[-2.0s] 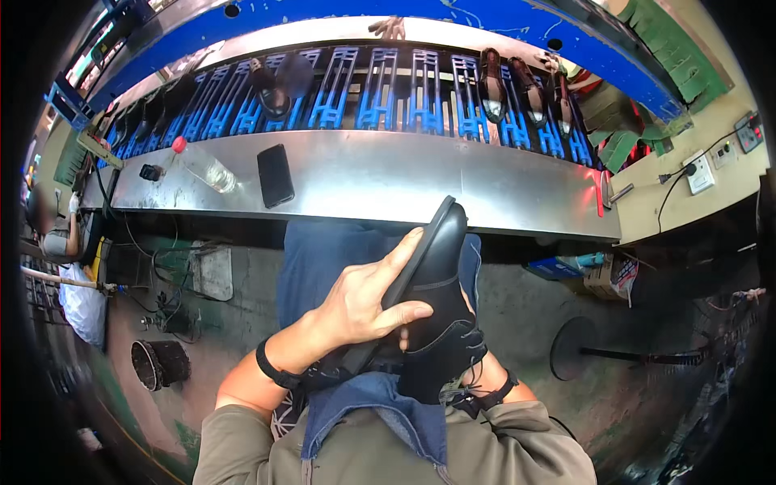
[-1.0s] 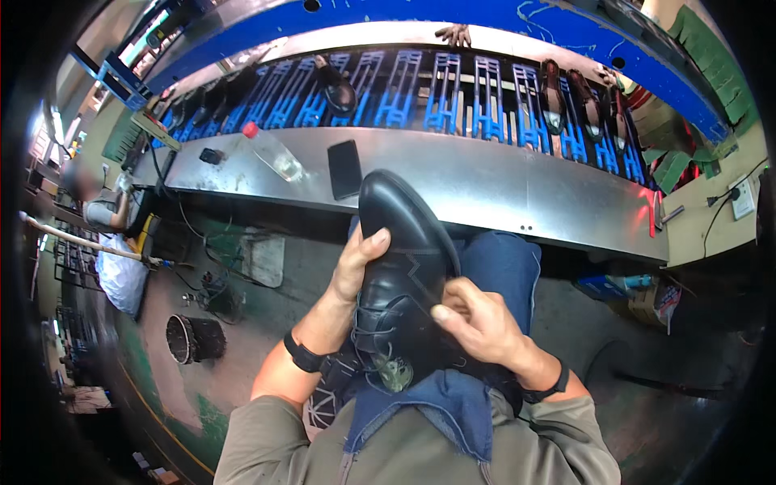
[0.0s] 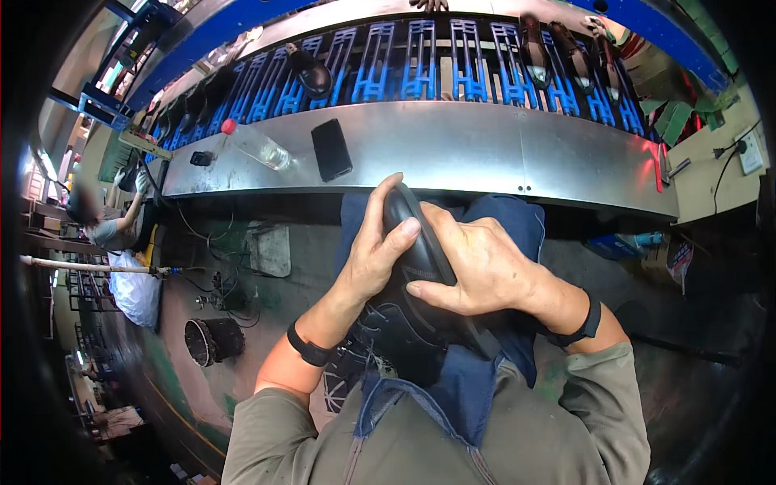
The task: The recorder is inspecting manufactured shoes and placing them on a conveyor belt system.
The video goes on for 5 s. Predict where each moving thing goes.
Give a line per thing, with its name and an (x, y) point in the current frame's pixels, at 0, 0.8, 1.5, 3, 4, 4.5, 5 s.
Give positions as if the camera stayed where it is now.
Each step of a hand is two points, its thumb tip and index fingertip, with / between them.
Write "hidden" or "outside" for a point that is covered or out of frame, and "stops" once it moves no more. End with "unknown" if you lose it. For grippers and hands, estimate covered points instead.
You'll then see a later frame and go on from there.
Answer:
black lace-up leather shoe: (410, 291) (426, 251) (451, 211) (477, 251) (463, 255) (461, 238) (435, 246)
black rubber sole: (451, 281) (454, 270) (456, 263) (474, 286) hidden hidden (462, 216)
left hand: (415, 224)/(399, 179) (392, 195)/(426, 202) (459, 274)/(441, 224) (462, 262)/(477, 225) (464, 252)/(435, 192) (468, 210)/(448, 177) (386, 209)/(426, 217)
right hand: (420, 284)/(421, 207) (428, 315)/(394, 309) (455, 220)/(461, 184) (503, 257)/(466, 243) (474, 238)/(480, 186) (472, 208)/(478, 183) (510, 278)/(507, 245)

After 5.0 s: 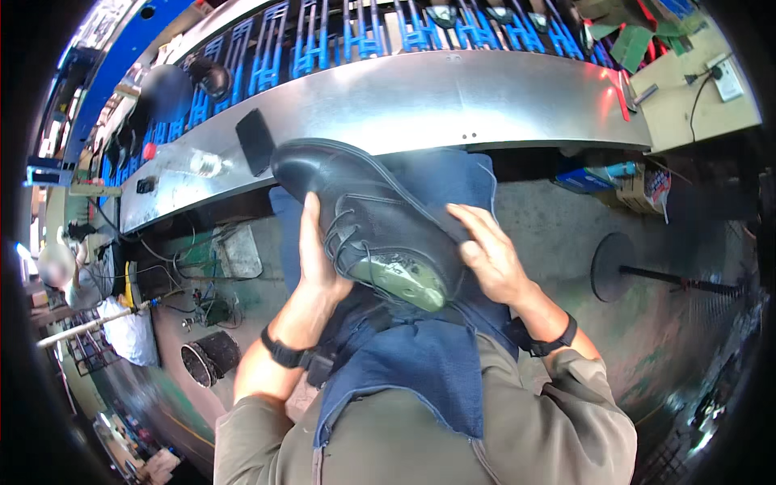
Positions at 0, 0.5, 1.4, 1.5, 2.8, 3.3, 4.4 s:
black lace-up leather shoe: (370, 224) (462, 240) (291, 61) (292, 53) (247, 52) stops
black lace-up leather shoe: (441, 12) (437, 10) (433, 7) (436, 2) (481, 250) (431, 243) (331, 323)
black rubber sole: (394, 184) (477, 211) hidden hidden hidden hidden hidden
black rubber sole: hidden hidden hidden hidden (341, 234) (288, 255) (304, 264)
left hand: (310, 195)/(357, 192) (430, 265)/(457, 205) (305, 61)/(277, 49) (310, 62)/(288, 45) (319, 187)/(303, 168) (211, 198)/(275, 174) (266, 251)/(348, 227)
right hand: (462, 246)/(454, 207) (517, 210)/(493, 208) (434, 15)/outside (444, 14)/outside (475, 168)/(478, 141) (483, 215)/(437, 221) (414, 288)/(370, 277)

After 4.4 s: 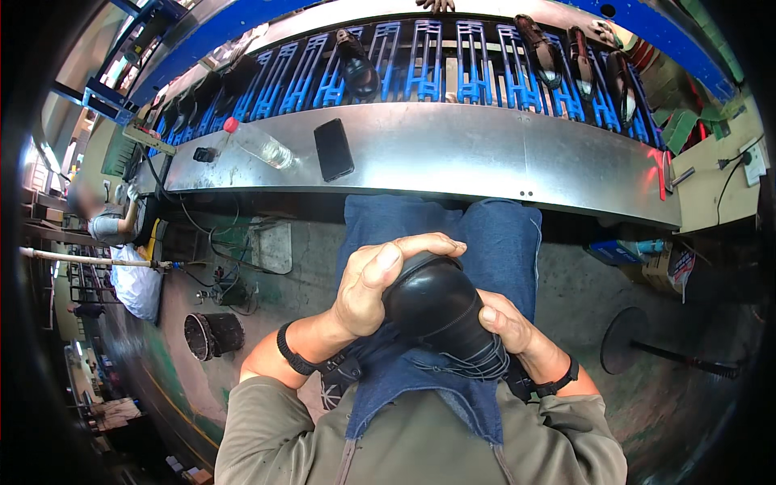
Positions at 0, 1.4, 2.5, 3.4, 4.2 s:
black lace-up leather shoe: (446, 315) (501, 282) (446, 256) (430, 288) (438, 269)
black rubber sole: (412, 269) (461, 256) hidden (478, 285) (473, 262)
left hand: (388, 250)/(451, 248) (481, 297)/(462, 214) (445, 245)/(429, 196) (402, 254)/(454, 232) (415, 209)/(442, 220)
right hand: (482, 310)/(436, 297) (524, 270)/(480, 268) (482, 269)/(459, 252) (454, 228)/(441, 196) (471, 324)/(466, 287)

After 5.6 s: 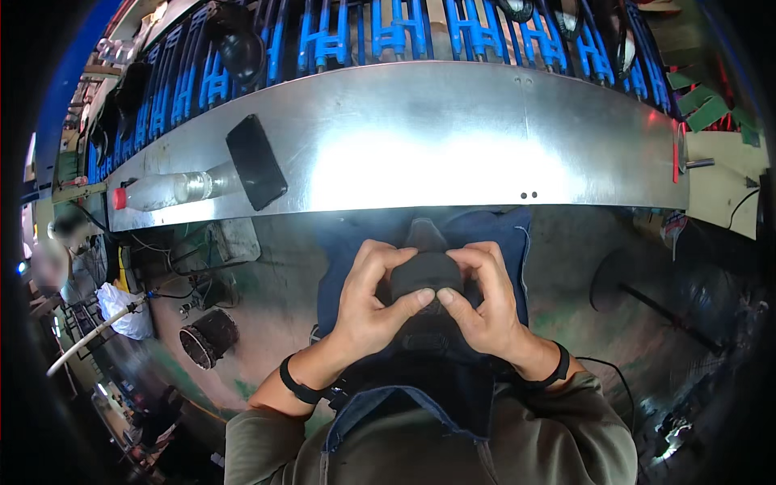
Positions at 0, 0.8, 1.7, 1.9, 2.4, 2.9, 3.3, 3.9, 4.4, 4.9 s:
black lace-up leather shoe: (424, 249) (442, 417) (432, 372) (401, 384) (423, 347) (404, 321) (485, 317) (515, 313) (488, 336) (500, 342)
black rubber sole: (427, 297) (442, 438) (385, 381) hidden hidden hidden hidden (524, 274) (522, 340) (522, 366)
left hand: (428, 293)/(413, 255) (438, 428)/(460, 362) (342, 408)/(298, 332) (396, 396)/(352, 306) (427, 319)/(384, 262) (392, 306)/(372, 271) (431, 342)/(419, 315) (450, 328)/(489, 282) (448, 349)/(448, 277) (482, 371)/(459, 297)
right hand: (440, 292)/(450, 253) (453, 422)/(428, 403) (493, 333)/(458, 260) (404, 388)/(424, 307) (431, 327)/(433, 256) (435, 331)/(437, 280) (579, 271)/(548, 261) (566, 269)/(538, 266) (609, 284)/(597, 223) (575, 306)/(602, 253)

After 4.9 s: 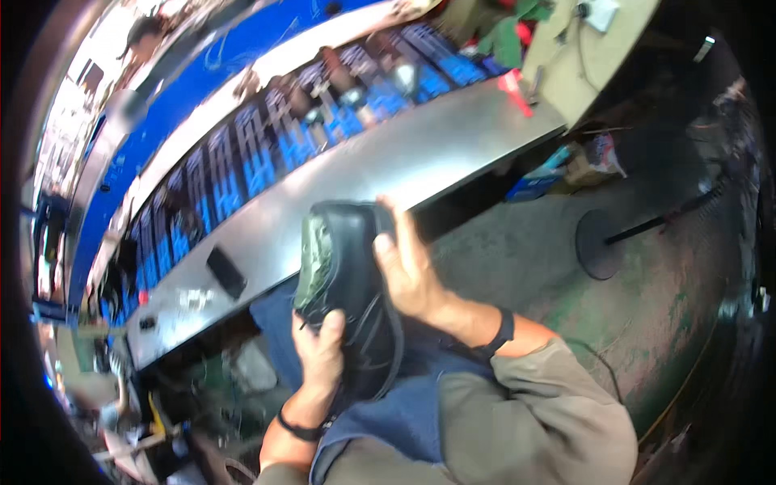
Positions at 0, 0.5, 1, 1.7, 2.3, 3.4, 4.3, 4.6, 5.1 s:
black lace-up leather shoe: (349, 291) (273, 309) (211, 226) (153, 245) stops
black lace-up leather shoe: (296, 102) (296, 102) (296, 102) (296, 126) (351, 186) (384, 332) (297, 401) (314, 402) (291, 402)
black rubber sole: (390, 309) (298, 309) (230, 226) hidden hidden hidden hidden hidden hidden
black rubber sole: hidden hidden hidden (173, 58) (173, 39) (308, 343) (264, 359) (272, 369) (274, 367)
left hand: (333, 307)/(320, 278) (248, 302)/(261, 298) (193, 205)/(198, 211) (210, 215)/(203, 193) (163, 63)/(152, 59) (245, 315)/(254, 308) (214, 359)/(274, 328) (229, 377)/(288, 337) (236, 375)/(290, 333)
right hand: (379, 240)/(390, 201) (613, 9)/outside (586, 54)/(588, 38) (319, 117)/(320, 109) (409, 215)/(414, 186) (410, 296)/(399, 289) (339, 367)/(321, 354) (352, 368)/(332, 356) (350, 359)/(331, 349)

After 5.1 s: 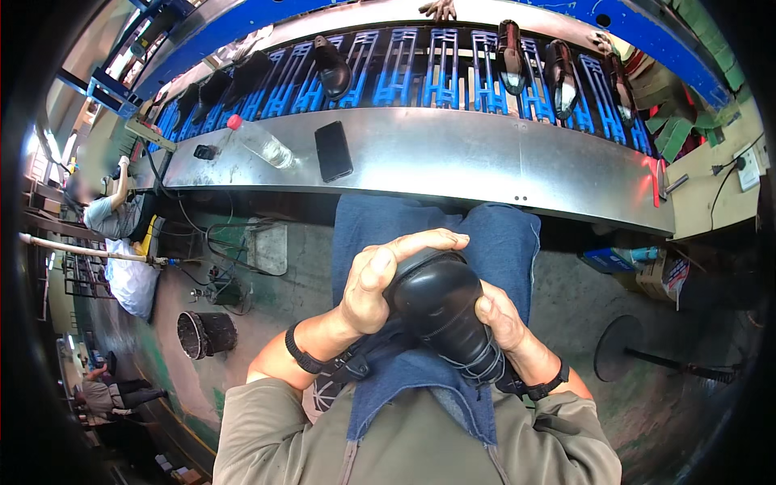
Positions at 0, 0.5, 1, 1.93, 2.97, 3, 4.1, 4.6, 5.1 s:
black lace-up leather shoe: (446, 315) (448, 316) (458, 315) (496, 293) (397, 276) (398, 276) (418, 253) (445, 230) (460, 201)
black rubber sole: (415, 267) (418, 267) (420, 274) (464, 258) (449, 275) (450, 276) (459, 239) (442, 281) (460, 244)
left hand: (376, 253)/(450, 243) (384, 252)/(455, 244) (433, 315)/(443, 246) (481, 287)/(481, 212) (378, 226)/(417, 218) (377, 227)/(418, 218) (395, 183)/(428, 197) (441, 281)/(436, 233) (457, 241)/(445, 211)
right hand: (481, 301)/(441, 281) (484, 301)/(442, 281) (489, 298)/(446, 283) (518, 256)/(468, 262) (431, 234)/(433, 198) (432, 231)/(430, 195) (442, 307)/(435, 276) (436, 232)/(450, 186) (473, 234)/(481, 203)

